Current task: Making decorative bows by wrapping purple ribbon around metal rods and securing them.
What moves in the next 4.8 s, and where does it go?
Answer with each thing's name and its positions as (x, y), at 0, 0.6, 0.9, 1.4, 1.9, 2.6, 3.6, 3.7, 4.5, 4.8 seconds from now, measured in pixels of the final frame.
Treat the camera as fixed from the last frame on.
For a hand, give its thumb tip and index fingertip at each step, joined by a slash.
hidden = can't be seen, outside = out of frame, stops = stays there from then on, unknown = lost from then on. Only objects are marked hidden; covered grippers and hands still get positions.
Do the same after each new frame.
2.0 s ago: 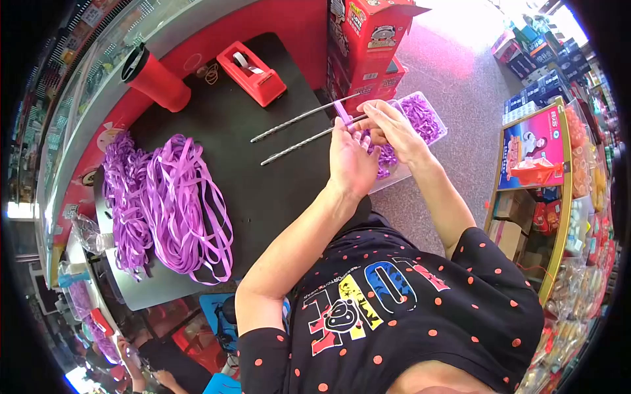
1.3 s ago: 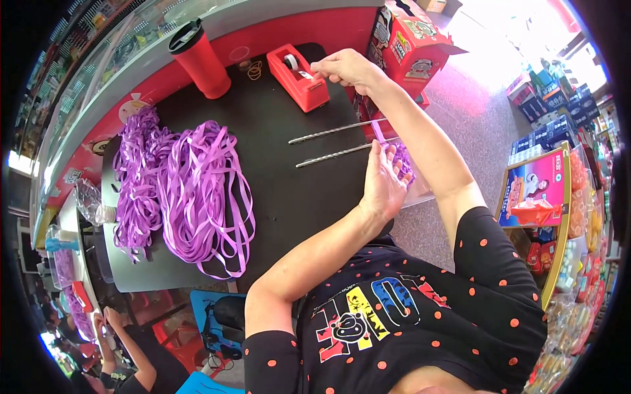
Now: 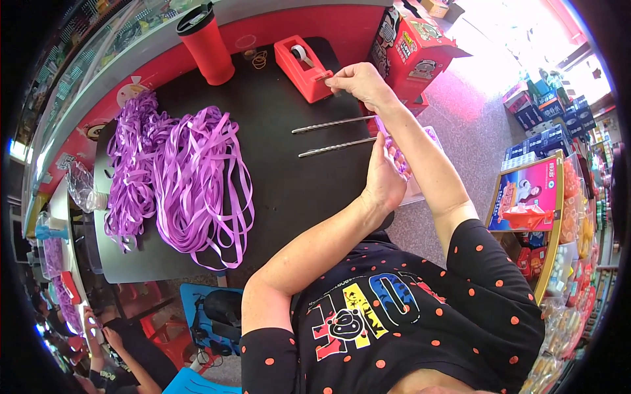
piece of clear tape: (326, 81) (393, 135) (398, 145) (404, 148) hidden hidden hidden hidden hidden hidden
left hand: (378, 133)/(391, 129) (393, 139)/(396, 136) (399, 146)/(391, 135) (403, 152)/(388, 134) (405, 151)/(387, 135) (404, 150)/(389, 135) (403, 160)/(383, 139) stops
right hand: (327, 82)/(331, 85) (398, 127)/(396, 134) (406, 148)/(405, 150) (413, 151)/(407, 149) (392, 124)/(391, 127) (379, 128)/(389, 128) (377, 131)/(370, 135) (378, 131)/(372, 135) (387, 126)/(382, 129) (380, 128)/(370, 131)

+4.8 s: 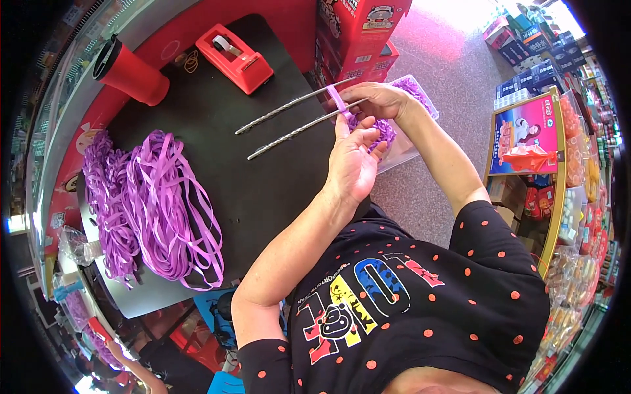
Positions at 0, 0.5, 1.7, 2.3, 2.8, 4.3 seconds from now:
left hand: (370, 129)/(349, 105) (371, 130)/(348, 104) (365, 131)/(352, 106) (366, 130)/(352, 105) (365, 128)/(351, 103) (217, 244)/(210, 241)
right hand: (342, 96)/(333, 102) (350, 85)/(341, 94) (329, 106)/(322, 110) (363, 81)/(357, 73) (367, 98)/(345, 96) (396, 117)/(391, 110)

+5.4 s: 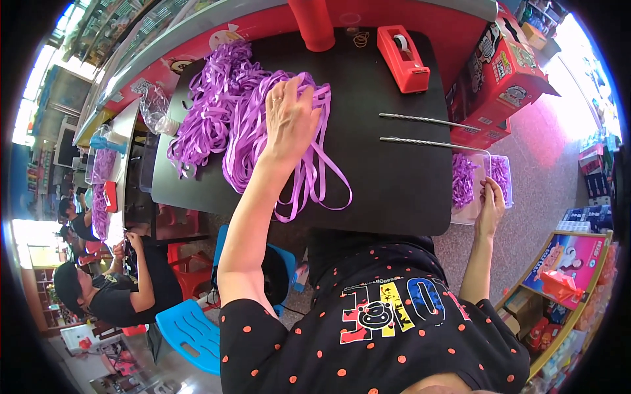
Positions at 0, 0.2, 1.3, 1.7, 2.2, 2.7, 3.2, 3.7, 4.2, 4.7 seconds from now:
purple ribbon strip: hidden hidden hidden hidden hidden hidden hidden hidden (252, 233) (267, 184)
loose purple ribbon loops: hidden hidden (353, 208) (384, 262) (425, 257) (392, 162) (333, 142) (327, 154) (349, 107) (342, 96)
large bundle of purple ribbons: (271, 138) (270, 135) (278, 133) (280, 132) (285, 138) (258, 115) (248, 127) stops
left hand: (313, 107)/(312, 93) (322, 127)/(322, 120) (321, 144)/(330, 126) (309, 122)/(315, 105) (315, 136)/(314, 113) (248, 165)/(251, 152) (327, 146)/(308, 118) (277, 143)/(293, 139) (171, 217)/(170, 214) (217, 161)/(256, 139)
right hand: (489, 187)/(486, 179) (488, 189)/(487, 181) (386, 249)/(382, 242) (453, 339)/(443, 337) (489, 295)/(470, 291) (395, 102)/(366, 110) (307, 101)/(299, 107) (333, 131)/(320, 122) (324, 5)/(303, 10) (314, 137)/(313, 132)

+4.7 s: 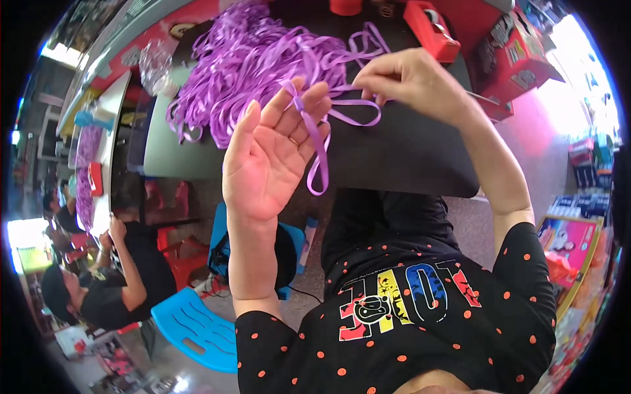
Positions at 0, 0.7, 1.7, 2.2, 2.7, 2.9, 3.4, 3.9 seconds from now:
purple ribbon strip: (314, 133) (532, 149) (479, 97) (470, 108) (472, 112) (467, 114) (469, 115) (465, 127)
left hand: (252, 101)/(301, 81) (559, 58)/(559, 62) (485, 92)/(480, 83) (476, 100)/(474, 95) stops
right hand: (365, 86)/(359, 83) (560, 120)/(550, 112) (478, 118)/(471, 118) (469, 115)/(464, 116) (477, 105)/(472, 99) (468, 108)/(464, 104) (468, 112)/(472, 101) (464, 111)/(465, 105)

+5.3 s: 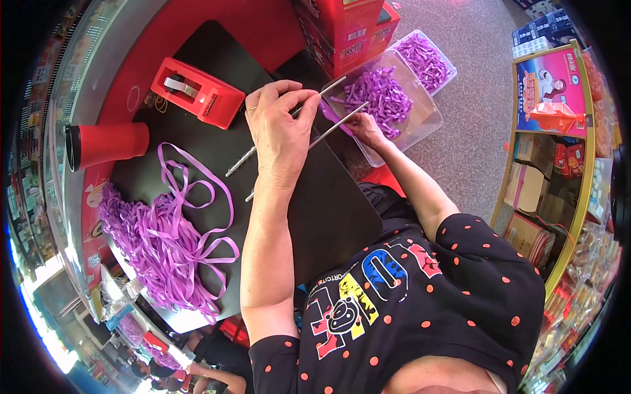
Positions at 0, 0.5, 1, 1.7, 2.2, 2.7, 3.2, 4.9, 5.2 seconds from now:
purple ribbon strip: (332, 115) (337, 122) (333, 116) (346, 131) (367, 168) (388, 179) (298, 38) (357, 142) (356, 142)
right hand: (344, 125)/(342, 120) (334, 114)/(329, 112) (343, 128)/(342, 117) (376, 173)/(374, 166) (411, 241)/(408, 235) (445, 257)/(438, 245) outside (424, 197)/(406, 167) (414, 196)/(400, 170)

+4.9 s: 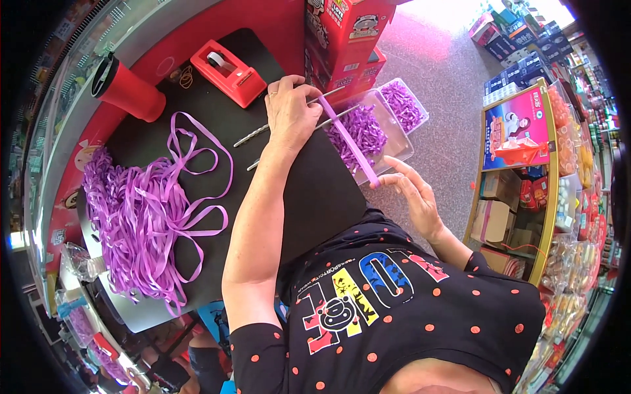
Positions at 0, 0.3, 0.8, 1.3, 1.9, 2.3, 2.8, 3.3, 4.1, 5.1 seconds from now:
purple ribbon strip: (347, 137) (346, 138) (333, 112) (321, 87) (331, 109) (329, 112) (330, 109) stops
left hand: (312, 105)/(317, 96) (313, 104)/(319, 95) (312, 104)/(316, 95) (313, 106)/(305, 83) (314, 103)/(305, 83) (303, 86)/(297, 72) (351, 129)/(374, 134) (321, 121)/(350, 113) (320, 123)/(340, 120) (322, 121)/(345, 119)
right hand: (402, 178)/(386, 158) (393, 181)/(380, 163) (420, 98)/(385, 75) (335, 34)/(314, 29) (334, 93)/(325, 83) (356, 130)/(345, 121) (355, 106)/(344, 101) (370, 108)/(351, 104) (265, 41)/(257, 40) (250, 65)/(256, 69)

